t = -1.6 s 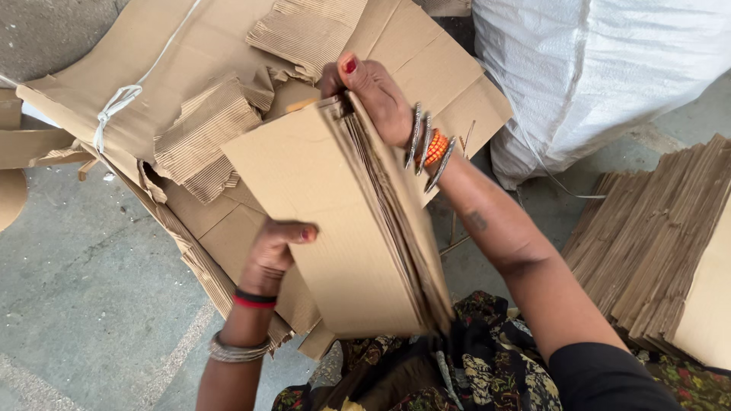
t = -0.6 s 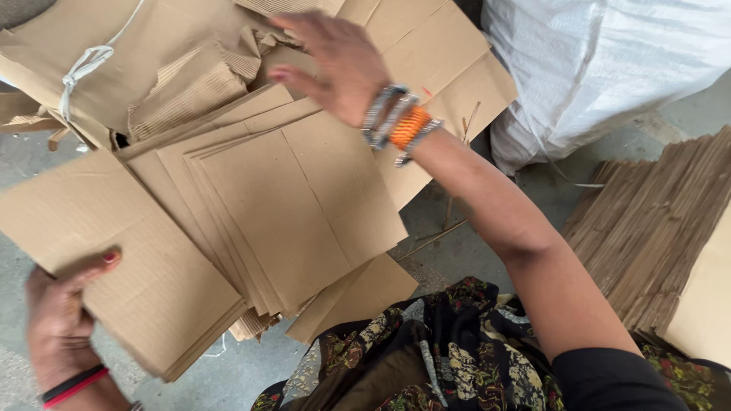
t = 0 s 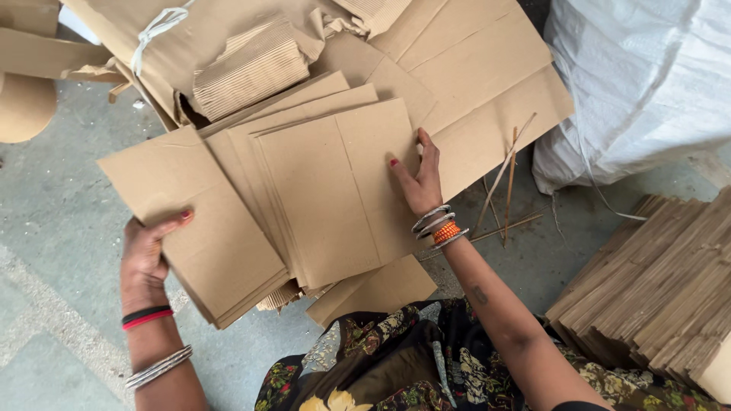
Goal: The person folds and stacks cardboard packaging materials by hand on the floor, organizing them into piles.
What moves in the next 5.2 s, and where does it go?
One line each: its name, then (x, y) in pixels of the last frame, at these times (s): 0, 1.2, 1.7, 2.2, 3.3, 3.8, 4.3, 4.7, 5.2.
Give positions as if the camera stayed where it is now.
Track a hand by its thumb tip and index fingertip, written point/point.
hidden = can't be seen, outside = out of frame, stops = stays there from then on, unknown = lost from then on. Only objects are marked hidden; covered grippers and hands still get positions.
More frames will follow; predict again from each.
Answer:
bundle of narrow cardboard pieces: (194, 226) (319, 246) (335, 203) (348, 202) (394, 233) (389, 231) (393, 237) (392, 238) (403, 240)
thick bundle of creased cardboard sheets: (314, 183) (377, 250) (453, 200) (476, 196) (494, 195) (459, 171) (470, 180) (483, 176) (505, 185)
thin bundle of creased cardboard sheets: (340, 192) (410, 280) (459, 229) (474, 227) (489, 232) (494, 244) (515, 240) (539, 245) (539, 245)
single creased cardboard sheet: hidden hidden hidden hidden hidden hidden (548, 187) (587, 197) (587, 197)
left hand: (183, 223)/(175, 203) (307, 225)/(308, 224) (326, 196)/(324, 170) (342, 198)/(338, 175) (389, 243)/(390, 222) (383, 244)/(382, 222) (384, 253)/(385, 232) (384, 255)/(386, 236) (392, 253)/(391, 205)
right hand: (393, 161)/(423, 126) (440, 231)/(415, 228) (505, 215)/(500, 205) (520, 218)/(521, 201) (511, 229)/(575, 182) (493, 227)/(574, 166) (581, 187)/(585, 167) (465, 247)/(457, 185) (433, 254)/(431, 223)

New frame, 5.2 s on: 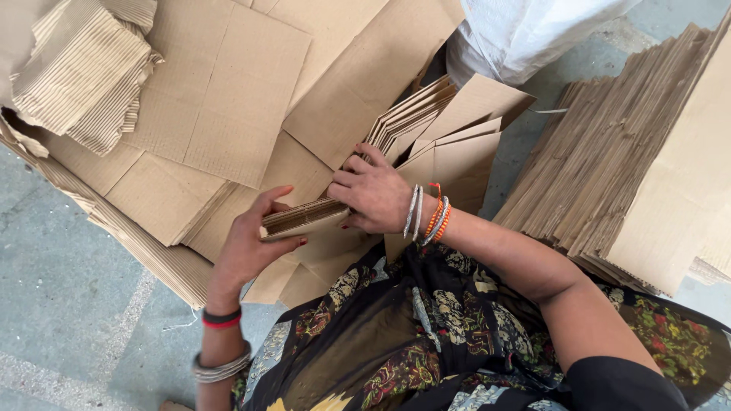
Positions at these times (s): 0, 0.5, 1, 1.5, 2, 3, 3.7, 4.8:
bundle of narrow cardboard pieces: (311, 224) (294, 253) (304, 270) (303, 265) (317, 287) (138, 278) (159, 117) (177, 110)
thick bundle of creased cardboard sheets: (388, 137) (393, 148) (382, 168) (391, 166) (405, 184) (361, 163) (400, 132) (379, 63)
left hand: (302, 241)/(287, 190) (325, 260)/(303, 227) (335, 249)/(324, 225) (340, 236)/(335, 224) (354, 280)/(359, 261) (90, 300)/(64, 283) (134, 158)/(107, 159) (274, 171)/(248, 105)
right hand: (348, 228)/(334, 197) (351, 237)/(338, 209) (361, 236)/(334, 209) (369, 229)/(350, 207) (398, 255)/(377, 247) (410, 104)/(408, 93) (447, 79)/(445, 64) outside

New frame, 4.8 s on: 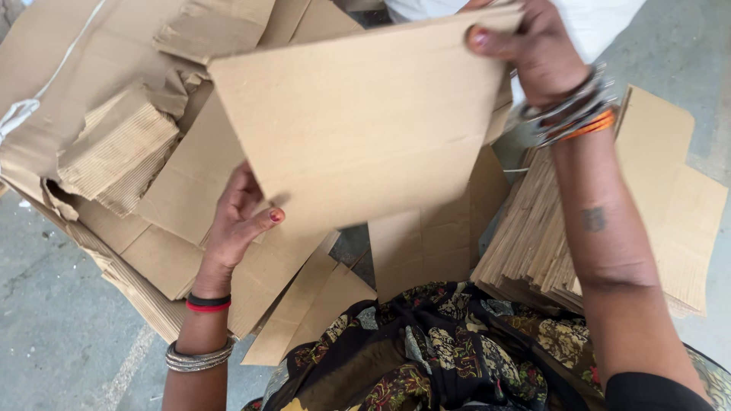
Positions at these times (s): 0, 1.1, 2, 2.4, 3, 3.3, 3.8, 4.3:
thick bundle of creased cardboard sheets: (365, 126) (385, 218) (356, 228) (410, 248) (376, 229) (387, 238) (378, 263) (383, 295)
left hand: (278, 215)/(258, 161) (341, 253)/(330, 209) (325, 226)/(304, 208) (354, 308)/(363, 265) (335, 275)/(335, 228) (340, 273)/(342, 230) (349, 280)/(362, 254) (320, 332)/(353, 302)
right hand: (472, 39)/(471, 15) (420, 212)/(404, 188) (399, 223)/(383, 191) (445, 231)/(418, 217) (432, 231)/(412, 202) (429, 245)/(402, 218) (414, 273)/(397, 249) (454, 284)/(426, 274)

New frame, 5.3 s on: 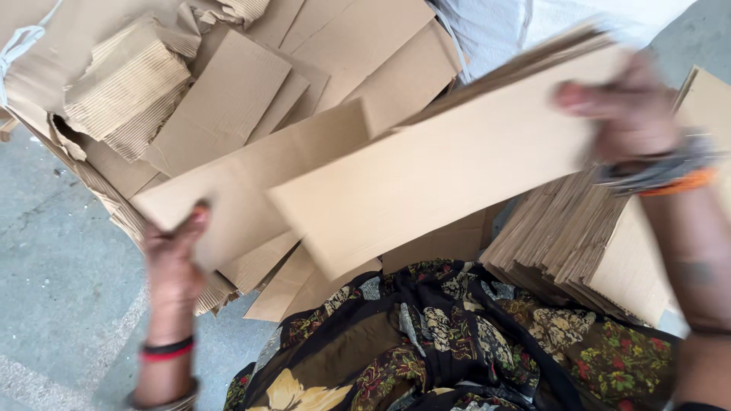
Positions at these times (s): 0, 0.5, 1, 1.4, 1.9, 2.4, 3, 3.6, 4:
thick bundle of creased cardboard sheets: (423, 166) (332, 198) (246, 138) (204, 116) (190, 116) (207, 103) stops
thin bundle of creased cardboard sheets: (440, 242) (440, 242) (440, 242) (440, 242) (440, 242) (440, 242) (427, 201) (375, 179) (381, 196)
left hand: (200, 212)/(186, 195) (233, 222)/(244, 195) (218, 228)/(177, 193) (199, 186)/(156, 168) (173, 185)/(127, 175) (151, 207)/(124, 195) (396, 234)/(384, 206) (398, 227)/(399, 215) (336, 238)/(343, 231)
right hand: (597, 100)/(615, 26) (401, 143)/(404, 105) (326, 94)/(322, 8) (259, 88)/(247, 37) (229, 67)/(243, 20) (315, 67)/(334, 34) (477, 184)/(497, 181) (402, 204)/(403, 170) (445, 176)/(434, 172)

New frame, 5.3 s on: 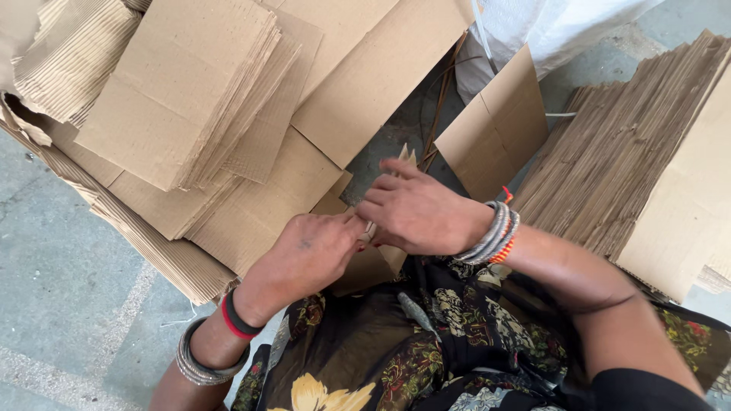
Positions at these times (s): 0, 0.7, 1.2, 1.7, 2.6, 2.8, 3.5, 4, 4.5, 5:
thin bundle of creased cardboard sheets: (375, 228) (417, 227) (412, 165) (329, 180) (163, 95) stops
single creased cardboard sheet: (493, 128) (493, 128) (493, 128) (493, 128) (493, 128) (493, 128) (408, 74) (343, 174) (345, 197) (360, 257)
left hand: (354, 244)/(354, 235) (165, 225)/(163, 223) (189, 205)/(188, 192) (222, 209)/(236, 193) (127, 179)/(40, 153) (107, 218)/(40, 210) (299, 199)/(269, 156) (287, 204)/(291, 191) (316, 229)/(301, 212) (344, 259)/(334, 251)
right hand: (377, 244)/(357, 207) (572, 32)/(562, 26) (567, 46)/(568, 47) (409, 105)/(403, 80) (308, 42)/(295, 0) (435, 103)/(422, 88) (492, 47)/(505, 39) (436, 138)/(425, 124) (407, 141)/(419, 20) (388, 232)/(380, 221)

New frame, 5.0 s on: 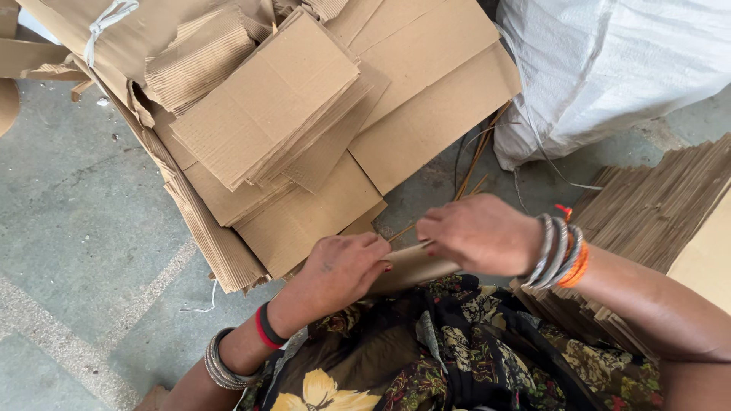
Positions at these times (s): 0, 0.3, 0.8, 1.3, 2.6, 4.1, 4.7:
bundle of narrow cardboard pieces: hidden hidden hidden hidden (268, 122) (455, 210) (466, 215)
thick bundle of creased cardboard sheets: hidden hidden hidden hidden (261, 114) (457, 209) (470, 215)
thin bundle of creased cardboard sheets: (265, 100) (265, 100) (265, 100) (265, 100) (257, 107) (461, 208) (474, 214)
single creased cardboard sheet: (409, 265) (408, 261) (296, 209) (358, 179) (252, 101) (467, 208) (479, 214)
left hand: (389, 267)/(381, 257) (369, 266)/(381, 258) (208, 187)/(211, 179) (251, 189)/(263, 176) (188, 158)/(192, 154) (388, 266)/(391, 260) (433, 271)/(411, 232)
right hand: (432, 250)/(427, 240) (449, 248)/(440, 239) (631, 100)/(618, 95) (452, 132)/(441, 118) (311, 42)/(328, 41) (500, 162)/(490, 116) (489, 183)/(494, 146)

